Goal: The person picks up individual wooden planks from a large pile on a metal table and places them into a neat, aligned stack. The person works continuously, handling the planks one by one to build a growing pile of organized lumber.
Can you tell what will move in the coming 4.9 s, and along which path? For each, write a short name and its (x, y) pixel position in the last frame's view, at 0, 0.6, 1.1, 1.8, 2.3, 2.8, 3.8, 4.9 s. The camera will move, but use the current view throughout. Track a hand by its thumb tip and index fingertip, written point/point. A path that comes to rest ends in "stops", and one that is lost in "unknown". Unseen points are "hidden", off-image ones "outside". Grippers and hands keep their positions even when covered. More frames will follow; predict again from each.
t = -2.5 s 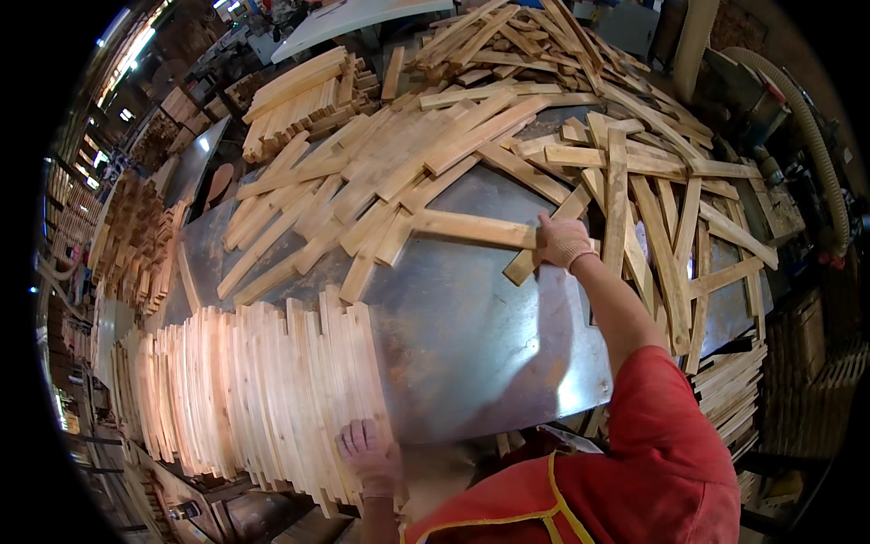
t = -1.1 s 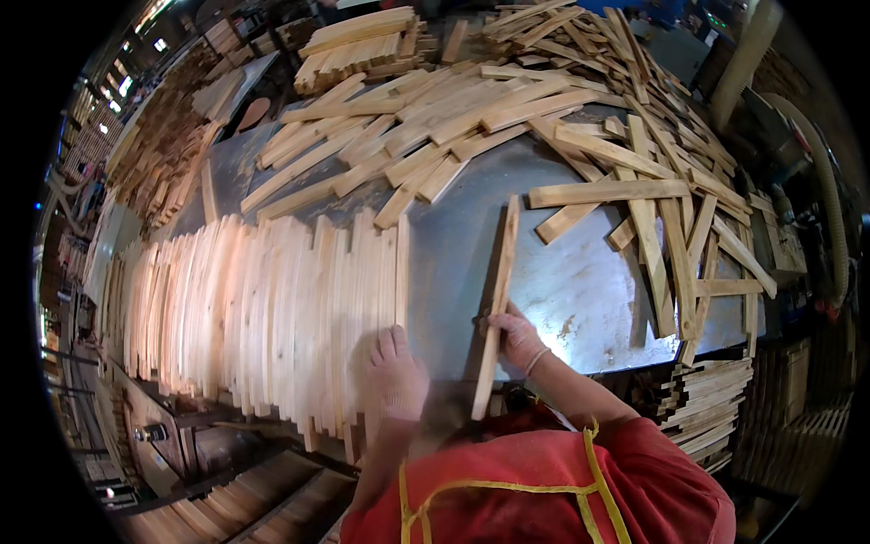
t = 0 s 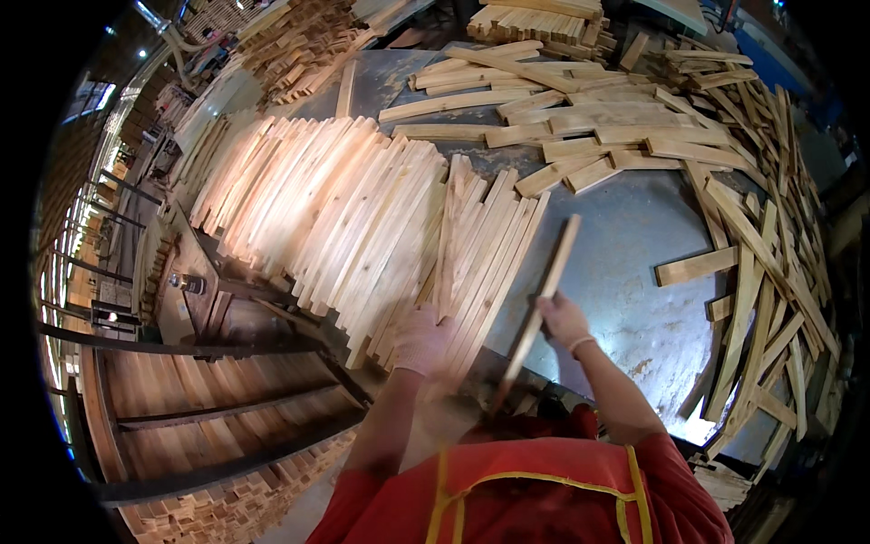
pale wooden plank: (446, 258) (382, 255) stops
pale wooden plank: hidden (769, 271) (716, 267) (625, 346) (547, 312) (516, 285) hidden hidden
pale wooden plank: hidden (748, 350) (748, 350) (720, 368) (568, 316) (530, 284) hidden hidden
pale wooden plank: hidden hidden (774, 240) (774, 240) (774, 240) (698, 202) (659, 139) (659, 139)
pale wooden plank: hidden hidden hidden hidden hidden (752, 319) (752, 319) (575, 294)
left hand: (444, 317)/(428, 316) (428, 330)/(412, 288) (570, 374)/(573, 330) (596, 335)/(608, 320) (525, 366)/(516, 349) (499, 351)/(498, 313) (521, 338)/(516, 305) (525, 347)/(519, 311)
right hand: (540, 298)/(549, 289) (687, 302)/(705, 286) (710, 278)/(711, 262) (724, 367)/(729, 351) (565, 329)/(565, 329) (666, 244)/(664, 241) (565, 343)/(558, 326) (555, 300)/(562, 297)

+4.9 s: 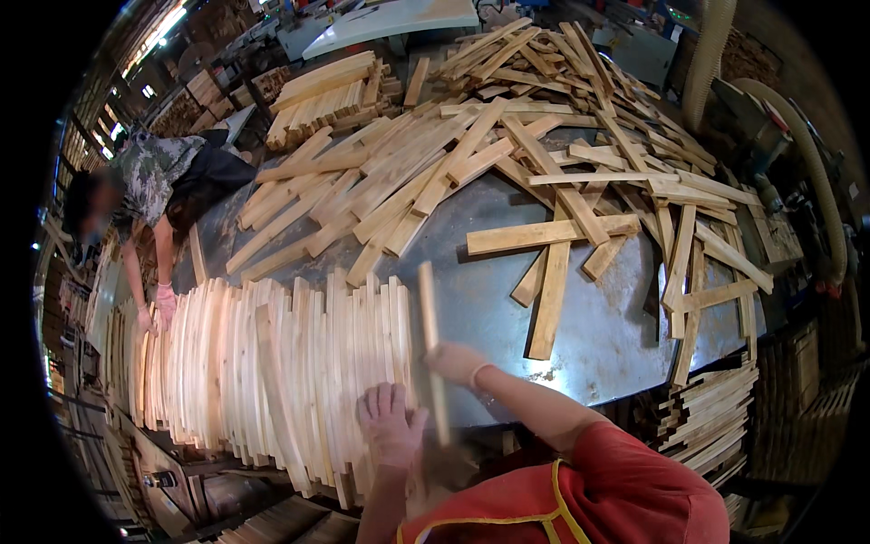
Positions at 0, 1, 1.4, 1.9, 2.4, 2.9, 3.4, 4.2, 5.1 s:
pale wooden plank: (434, 351) (411, 364) (411, 364) hidden hidden hidden hidden hidden hidden
pale wooden plank: (557, 180) (534, 288) (438, 362) (414, 351) (414, 351) (414, 351) hidden hidden hidden
pale wooden plank: (551, 234) (551, 234) (551, 234) (551, 234) (551, 234) (551, 234) (521, 359) (468, 315) hidden
pale wooden plank: (552, 286) (552, 286) (552, 286) (524, 313) (500, 337) (478, 357) (423, 371) hidden hidden
pale wooden plank: hidden hidden hidden hidden hidden (585, 325) (585, 325) (463, 335) hidden
left hand: (425, 415)/(400, 390) (425, 420)/(408, 394) (441, 413)/(416, 386) (440, 412)/(418, 387) (446, 406)/(425, 377) (442, 404)/(415, 378) (442, 414)/(408, 383) (438, 409)/(415, 387) (456, 411)/(426, 390)
right hand: (427, 362)/(437, 353) (510, 367)/(495, 348) (459, 468)/(457, 465) (475, 223)/(470, 196) (552, 296)/(562, 264) (482, 409)/(489, 375) (517, 375)/(503, 346) (458, 348)/(463, 324) (522, 296)/(500, 267)

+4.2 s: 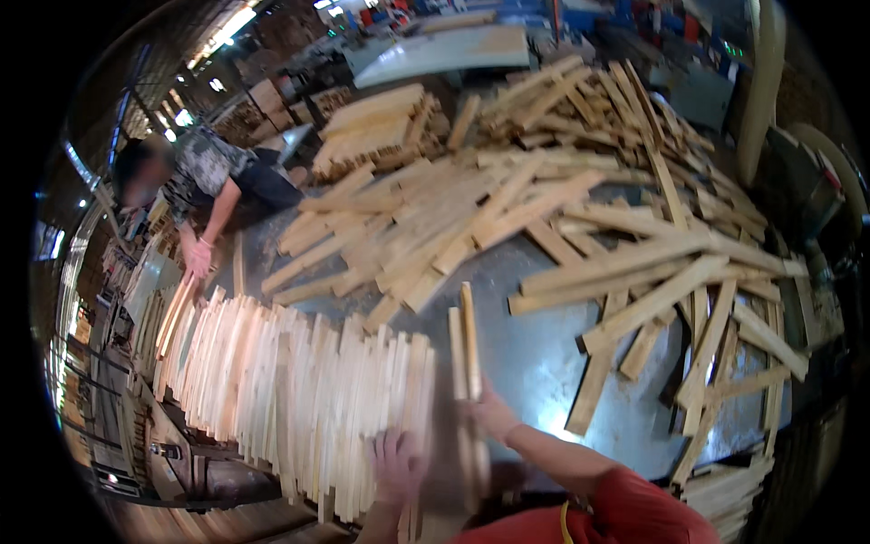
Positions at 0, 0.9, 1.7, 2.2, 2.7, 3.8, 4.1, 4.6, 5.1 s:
pale wooden plank: hidden (525, 356) (469, 432) (466, 436) hidden hidden hidden hidden hidden
small bunch of wooden planks: hidden hidden hidden hidden (367, 455) (429, 463) (484, 436) (450, 421) (406, 429)
left hand: (428, 461)/(410, 436) (444, 466)/(418, 442) (361, 517)/(359, 511) (397, 522)/(411, 522) (377, 536)/(375, 523) (441, 540)/(441, 527) (412, 533)/(424, 533) (418, 521)/(418, 497) (408, 497)/(382, 469)
right hand: (455, 411)/(469, 386) (522, 377)/(505, 344) (469, 429)/(485, 407) (474, 431)/(478, 415) (395, 435)/(415, 409) (446, 432)/(451, 419) (501, 428)/(489, 421) (470, 434)/(466, 409) (425, 450)/(421, 422)

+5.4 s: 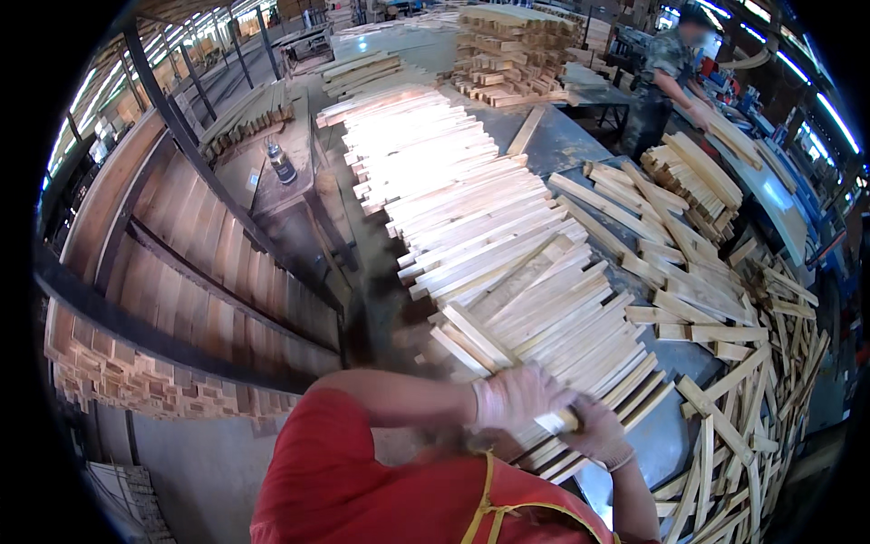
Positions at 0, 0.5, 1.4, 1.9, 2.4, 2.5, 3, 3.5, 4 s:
small bunch of wooden planks: (503, 374) (451, 234) (467, 238) (459, 238) (459, 238) (459, 238) (459, 238) (473, 223) (526, 236)
wide bundle of wooden planks: hidden hidden (578, 387) (591, 406) (602, 402) (622, 381) (565, 290) (524, 303) (535, 299)
pale wooden plank: hidden hidden hidden hidden hidden hidden hidden (681, 397) (620, 384)
left hand: (537, 401)/(569, 380) (456, 248)/(445, 220) (433, 301)/(438, 272) (471, 459)/(468, 452) (579, 397)/(559, 375) (592, 380)/(577, 349) (519, 266)/(533, 240) (445, 268)/(437, 224) (472, 288)/(463, 242)
right hand: (567, 434)/(578, 387) (594, 431)/(593, 435) (570, 426)/(585, 427) (589, 435)/(600, 432) (611, 417)/(616, 415) (628, 407)/(634, 401) (583, 331)/(611, 312) (539, 373)/(556, 357) (603, 399)/(618, 370)

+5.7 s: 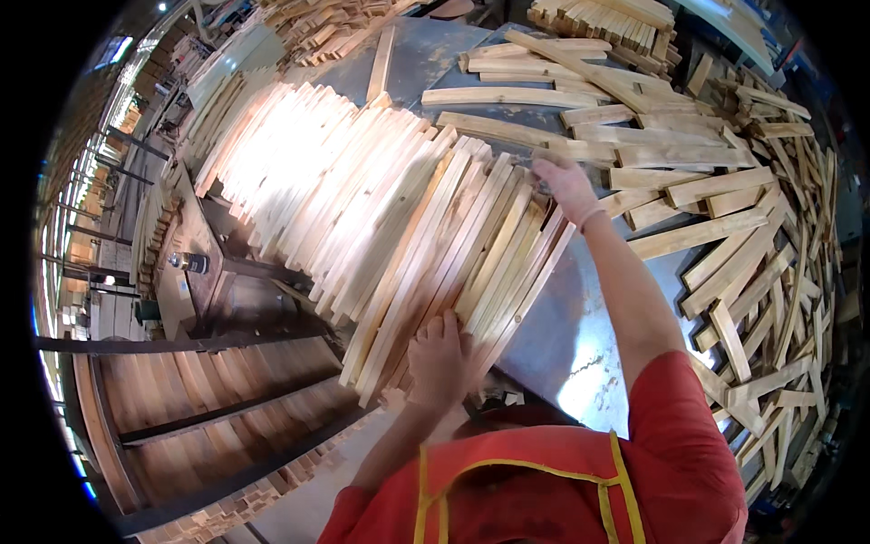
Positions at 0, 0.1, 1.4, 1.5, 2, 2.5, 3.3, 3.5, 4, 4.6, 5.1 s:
wide bundle of wooden planks: (449, 265) (449, 265) (466, 269) (465, 284) stops
pale wooden plank: hidden hidden (711, 393) (711, 393) (744, 367) (603, 327) (524, 291) hidden hidden hidden hidden
pale wooden plank: hidden hidden (737, 353) (737, 353) (737, 353) (732, 391) (533, 307) (532, 303) hidden hidden hidden
pale wooden plank: hidden hidden hidden hidden hidden (763, 332) (763, 332) (713, 297) (670, 358) (603, 346) hidden
pale wooden plank: hidden hidden hidden hidden hidden hidden (810, 375) (810, 375) (810, 375) (678, 371) (578, 310)
left hand: (466, 341)/(452, 317) (466, 331)/(450, 308) (428, 295)/(401, 244) (434, 307)/(408, 248) (429, 300)/(419, 242) (581, 360)/(579, 336) (509, 370)/(508, 325) (498, 365)/(506, 327) (565, 394)/(569, 346) (545, 405)/(554, 374) (521, 383)/(520, 347)
right hand: (537, 170)/(536, 156) (544, 162)/(536, 152) (435, 298)/(452, 277) (448, 302)/(460, 278) (725, 338)/(747, 336) (678, 371)/(688, 354) (536, 313)/(542, 307) (648, 295)/(652, 270) (637, 366)/(642, 350) (658, 360)/(661, 347) (542, 355)/(539, 335)

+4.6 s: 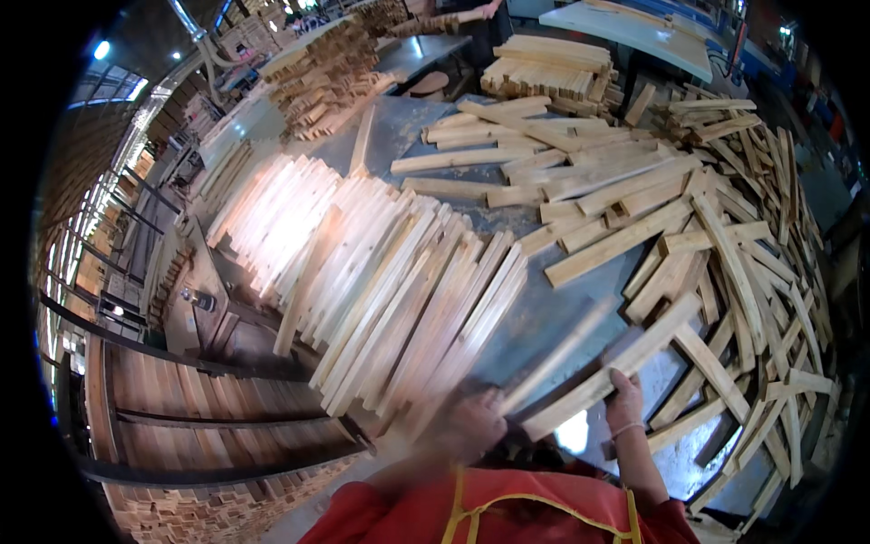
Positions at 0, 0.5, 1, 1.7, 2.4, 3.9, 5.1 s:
pale wooden plank: (612, 367) (504, 321) (500, 334) hidden hidden hidden hidden
pale wooden plank: hidden (688, 366) (652, 390) (530, 351) (508, 325) hidden hidden
pale wooden plank: hidden hidden (746, 397) (685, 400) (517, 338) hidden hidden
pale wooden plank: hidden hidden (620, 237) (620, 237) (620, 237) (598, 352) (535, 353)
left hand: (498, 422)/(504, 392) (474, 402)/(470, 368) (536, 417)/(541, 374) (489, 417)/(491, 380) (491, 396)/(489, 364) (485, 405)/(470, 359) (519, 406)/(521, 378)
right hand: (614, 373)/(618, 362) (491, 375)/(491, 360) (618, 401)/(619, 370) (674, 414)/(693, 390) (571, 292)/(567, 296) (600, 351)/(597, 344) (503, 438)/(504, 424)

